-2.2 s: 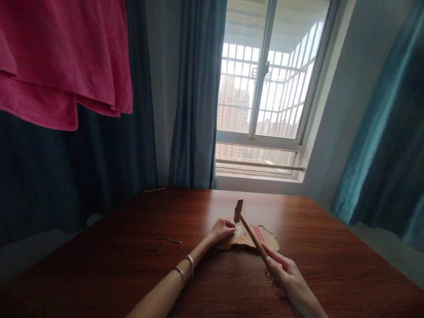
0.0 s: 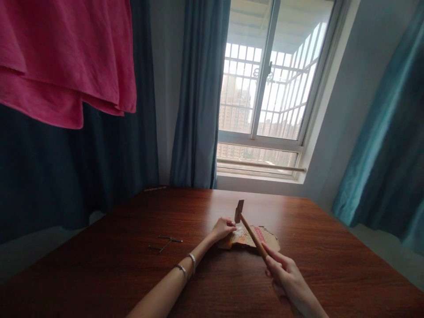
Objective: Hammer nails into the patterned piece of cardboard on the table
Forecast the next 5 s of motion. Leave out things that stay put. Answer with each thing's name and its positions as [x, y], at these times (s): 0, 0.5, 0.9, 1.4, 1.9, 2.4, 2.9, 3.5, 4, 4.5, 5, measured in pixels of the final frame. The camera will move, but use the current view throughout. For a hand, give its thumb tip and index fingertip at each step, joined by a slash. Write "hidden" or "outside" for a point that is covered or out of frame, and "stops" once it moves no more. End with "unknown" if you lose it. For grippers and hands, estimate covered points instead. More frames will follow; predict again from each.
small hammer with wooden handle: [250, 232] [254, 223] [252, 228] [251, 227] [253, 221] [256, 225] [251, 230] stops

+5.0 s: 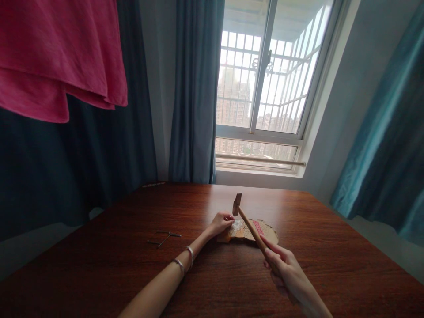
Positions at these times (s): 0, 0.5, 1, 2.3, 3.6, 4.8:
small hammer with wooden handle: [248, 224] [248, 223] [251, 218] [248, 224] [251, 220] [257, 214]
right hand: [266, 248]/[261, 235] [267, 246]/[261, 234] [268, 245]/[263, 232] [266, 248]/[262, 236] [268, 247]/[264, 235] [271, 236]/[267, 225]

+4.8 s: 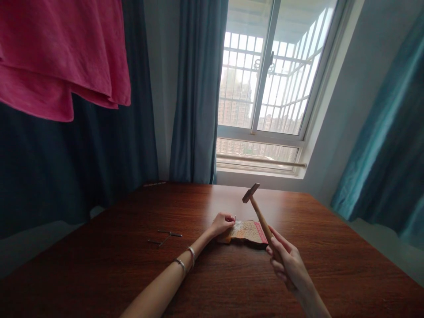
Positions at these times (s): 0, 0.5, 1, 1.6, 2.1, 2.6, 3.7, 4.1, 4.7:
small hammer with wooden handle: [259, 215] [256, 222] [249, 224] [250, 226] [251, 227] [254, 225] [255, 226] [251, 225] [246, 228]
right hand: [273, 238]/[269, 226] [270, 245]/[267, 233] [265, 249]/[262, 237] [266, 251]/[262, 239] [267, 252]/[262, 240] [271, 252]/[266, 240] [272, 251]/[267, 240] [267, 249]/[262, 238] [263, 251]/[257, 240]

